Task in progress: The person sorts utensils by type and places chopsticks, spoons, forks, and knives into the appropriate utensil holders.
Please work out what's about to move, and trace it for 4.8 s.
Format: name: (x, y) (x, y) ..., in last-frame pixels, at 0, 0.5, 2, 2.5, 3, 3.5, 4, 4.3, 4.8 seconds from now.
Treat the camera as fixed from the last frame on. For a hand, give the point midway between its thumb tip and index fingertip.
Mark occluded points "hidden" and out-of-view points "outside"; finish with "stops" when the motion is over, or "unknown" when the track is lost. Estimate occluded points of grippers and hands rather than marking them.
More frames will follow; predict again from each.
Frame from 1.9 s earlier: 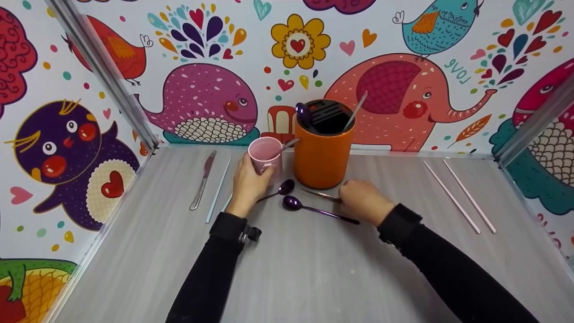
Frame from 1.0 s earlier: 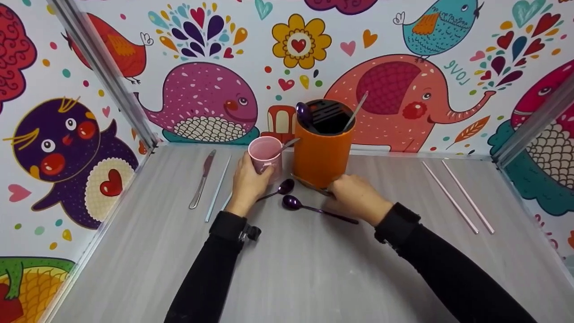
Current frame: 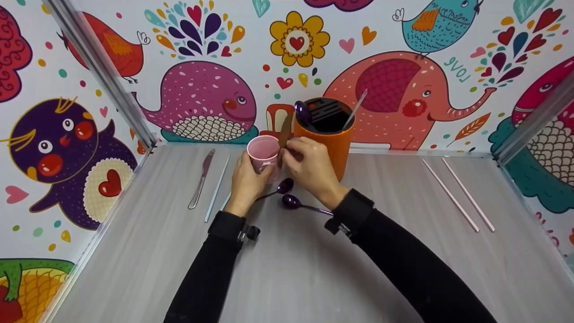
gold table knife: (283, 141) (271, 136) (259, 149) (256, 141) stops
long purple spoon: (317, 209) (317, 209) (317, 209) (317, 209) (317, 209) (315, 209) (317, 211) (326, 211) (344, 192)
left hand: (261, 161) (261, 160) (257, 161) (260, 160) (260, 158) (258, 155) (276, 155) (299, 165) (301, 164)
right hand: (282, 153) (271, 142) (263, 163) (276, 172) (312, 195) (312, 215) (316, 216) (328, 216) (344, 199)

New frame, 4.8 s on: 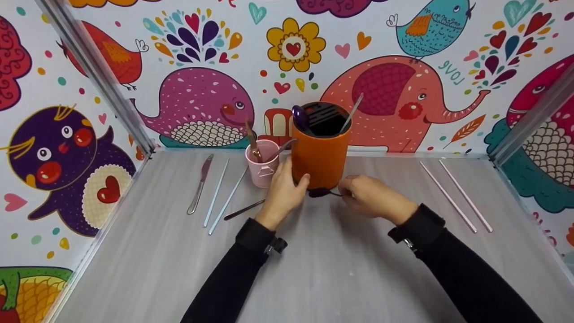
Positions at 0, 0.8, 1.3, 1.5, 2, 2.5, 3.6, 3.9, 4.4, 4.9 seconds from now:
long purple spoon: (340, 195) (339, 127) (319, 114) (319, 116) (326, 133) hidden hidden hidden hidden hidden
pink chopstick: (448, 196) (448, 196) (448, 196) (448, 196) (448, 196) (448, 196) (448, 196) (448, 196) (448, 196) (422, 163)
right hand: (343, 202) (333, 128) (319, 120) (317, 125) (318, 137) (320, 140) (330, 171) (328, 177) (358, 175) (421, 177)

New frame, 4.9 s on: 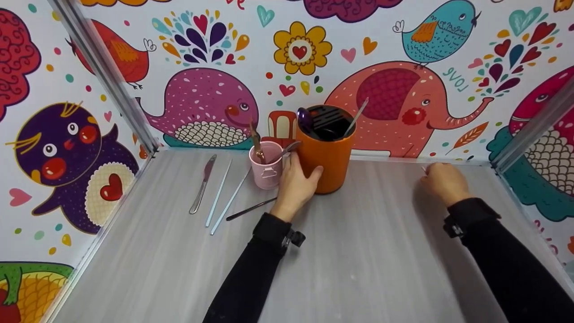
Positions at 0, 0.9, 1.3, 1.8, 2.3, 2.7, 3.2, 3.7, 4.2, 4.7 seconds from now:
pink chopstick: (425, 169) (415, 170) (401, 145) (421, 112) (392, 108) (367, 114) (359, 116) stops
right hand: (423, 182) (417, 183) (397, 152) (418, 114) (390, 110) (367, 115) (354, 126) (351, 130) (355, 131) (369, 163)

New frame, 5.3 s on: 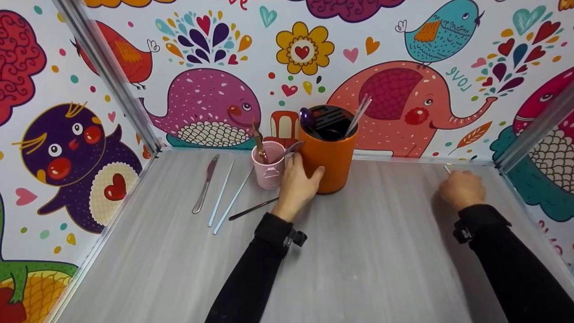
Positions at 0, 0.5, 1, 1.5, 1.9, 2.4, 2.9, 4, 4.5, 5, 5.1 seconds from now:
pink chopstick: (450, 172) (450, 183) (416, 182) (388, 158) (394, 130) (399, 115) (367, 117) (358, 118) stops
right hand: (448, 190) (456, 198) (417, 192) (387, 166) (390, 137) (395, 120) (364, 120) (355, 130) (371, 133) (361, 144) (357, 146)

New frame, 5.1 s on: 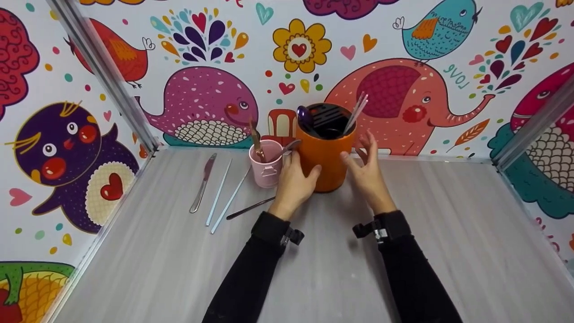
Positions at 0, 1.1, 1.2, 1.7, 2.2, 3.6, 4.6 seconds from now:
long purple spoon: (258, 204) (258, 204) (258, 204) (258, 204) (283, 198) (361, 159) (344, 139)
left hand: (308, 160) (305, 163) (305, 164) (289, 185) (270, 205) (302, 158) (313, 134)
right hand: (355, 144) (336, 156) stops

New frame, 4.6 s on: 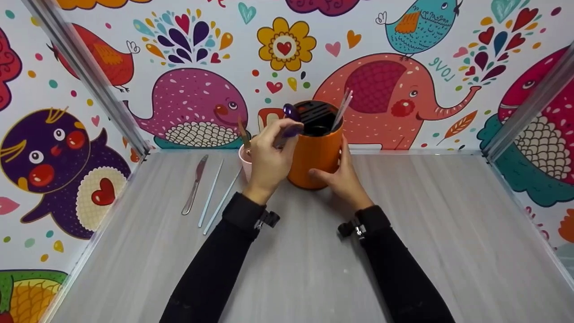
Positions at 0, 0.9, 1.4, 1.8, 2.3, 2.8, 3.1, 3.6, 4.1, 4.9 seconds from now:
light blue chopstick: (222, 200) (222, 200) (222, 200) (222, 200) (228, 191) (232, 184) (235, 180) (233, 182) (223, 164) (265, 144)
left hand: (299, 131) (307, 133) (305, 135) (296, 143) (254, 148) (229, 167) (234, 186) (228, 195) (223, 171) (265, 149)

